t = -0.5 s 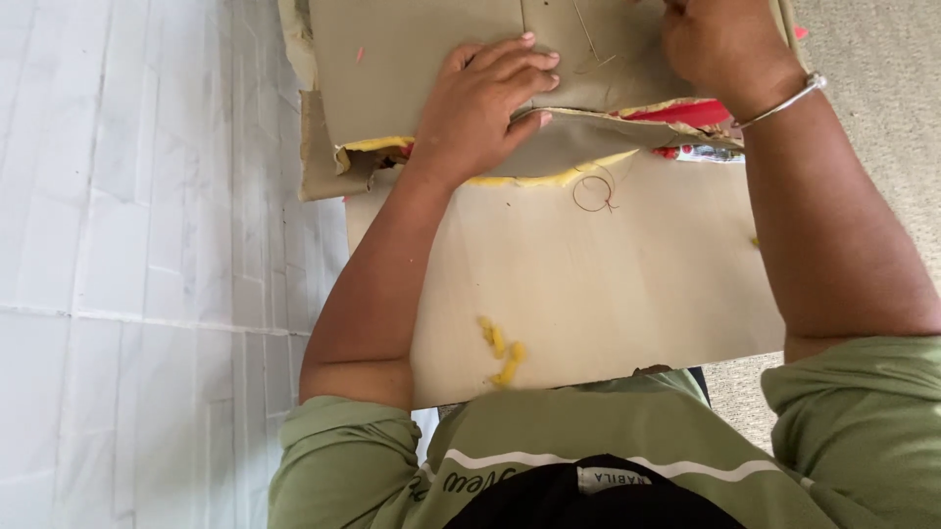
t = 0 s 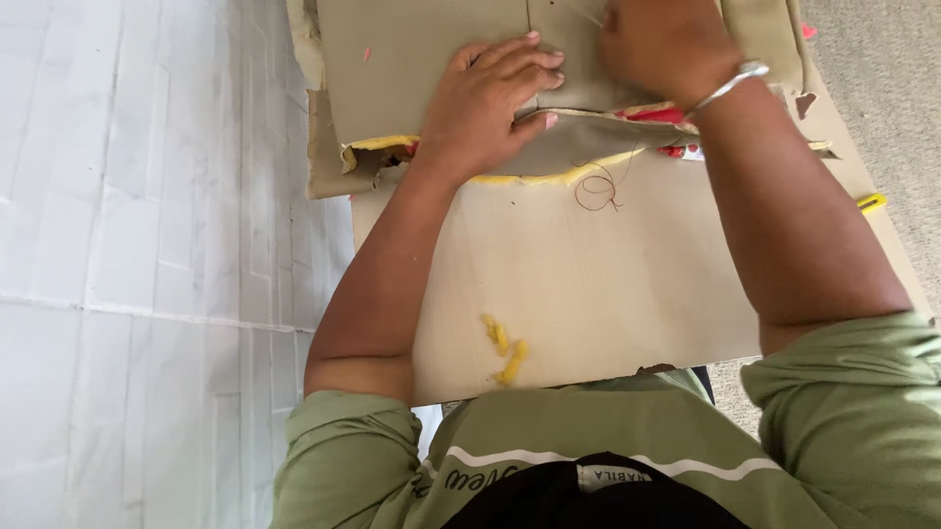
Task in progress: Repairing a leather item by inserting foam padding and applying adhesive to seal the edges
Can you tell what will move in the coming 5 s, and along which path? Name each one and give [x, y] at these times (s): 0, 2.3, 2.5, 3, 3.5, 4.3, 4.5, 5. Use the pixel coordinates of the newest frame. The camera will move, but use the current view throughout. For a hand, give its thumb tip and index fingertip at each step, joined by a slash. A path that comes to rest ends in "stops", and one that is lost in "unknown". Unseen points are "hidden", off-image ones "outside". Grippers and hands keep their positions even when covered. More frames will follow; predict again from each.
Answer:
yellow utility knife: [870, 203] [870, 203] [870, 203] [870, 203] [870, 203] [640, 237] [628, 257] [627, 64]
thin tan thread: [584, 15] [478, 9] [474, 30] [464, 75] [532, 50] [611, 42] [619, 47] hidden
left hand: [552, 119]/[558, 88] [366, 18]/[369, 19] [344, 4]/[355, 3] [413, 4]/[399, 8] [450, 11]/[433, 17] [437, 8]/[453, 14] [456, 33]/[452, 28] [485, 28]/[476, 12]

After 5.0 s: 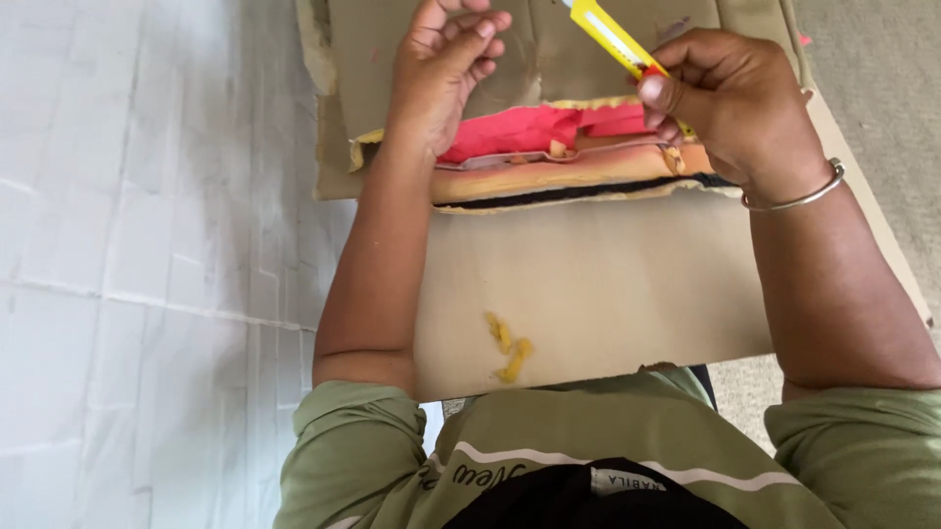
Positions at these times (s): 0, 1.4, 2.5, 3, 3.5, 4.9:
yellow utility knife: [629, 56] [604, 41] [697, 1] [639, 15] [650, 218] [627, 266]
thin tan thread: hidden [550, 69] [620, 37] [627, 38] [636, 40] [636, 40]
left hand: [491, 26]/[483, 10] [534, 63]/[531, 44] [525, 63]/[555, 37] [559, 91]/[572, 39] [545, 77]/[568, 55] [523, 29]/[547, 30]
right hand: [637, 84]/[643, 83] [556, 62]/[564, 69] outside/[666, 19] [598, 32]/[603, 38] [679, 230]/[659, 216] [658, 260]/[651, 267]

